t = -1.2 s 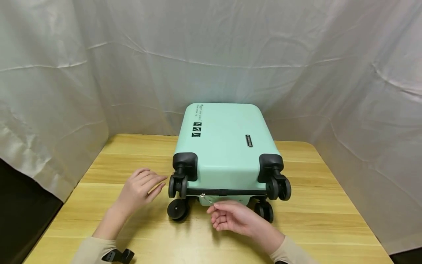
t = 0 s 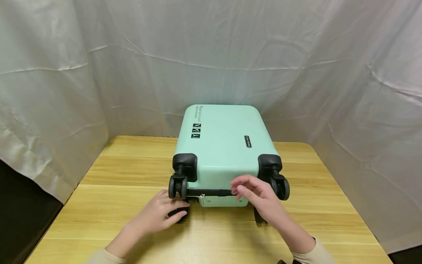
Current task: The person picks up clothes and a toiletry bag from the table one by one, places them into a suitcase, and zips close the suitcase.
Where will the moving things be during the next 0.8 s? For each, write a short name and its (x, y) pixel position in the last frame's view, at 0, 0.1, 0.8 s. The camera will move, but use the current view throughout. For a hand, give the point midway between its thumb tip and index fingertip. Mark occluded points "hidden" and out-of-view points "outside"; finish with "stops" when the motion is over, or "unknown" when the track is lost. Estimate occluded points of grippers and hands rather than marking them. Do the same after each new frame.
left hand: (189, 210) (192, 213) (205, 215)
right hand: (236, 186) (239, 183) (242, 164)

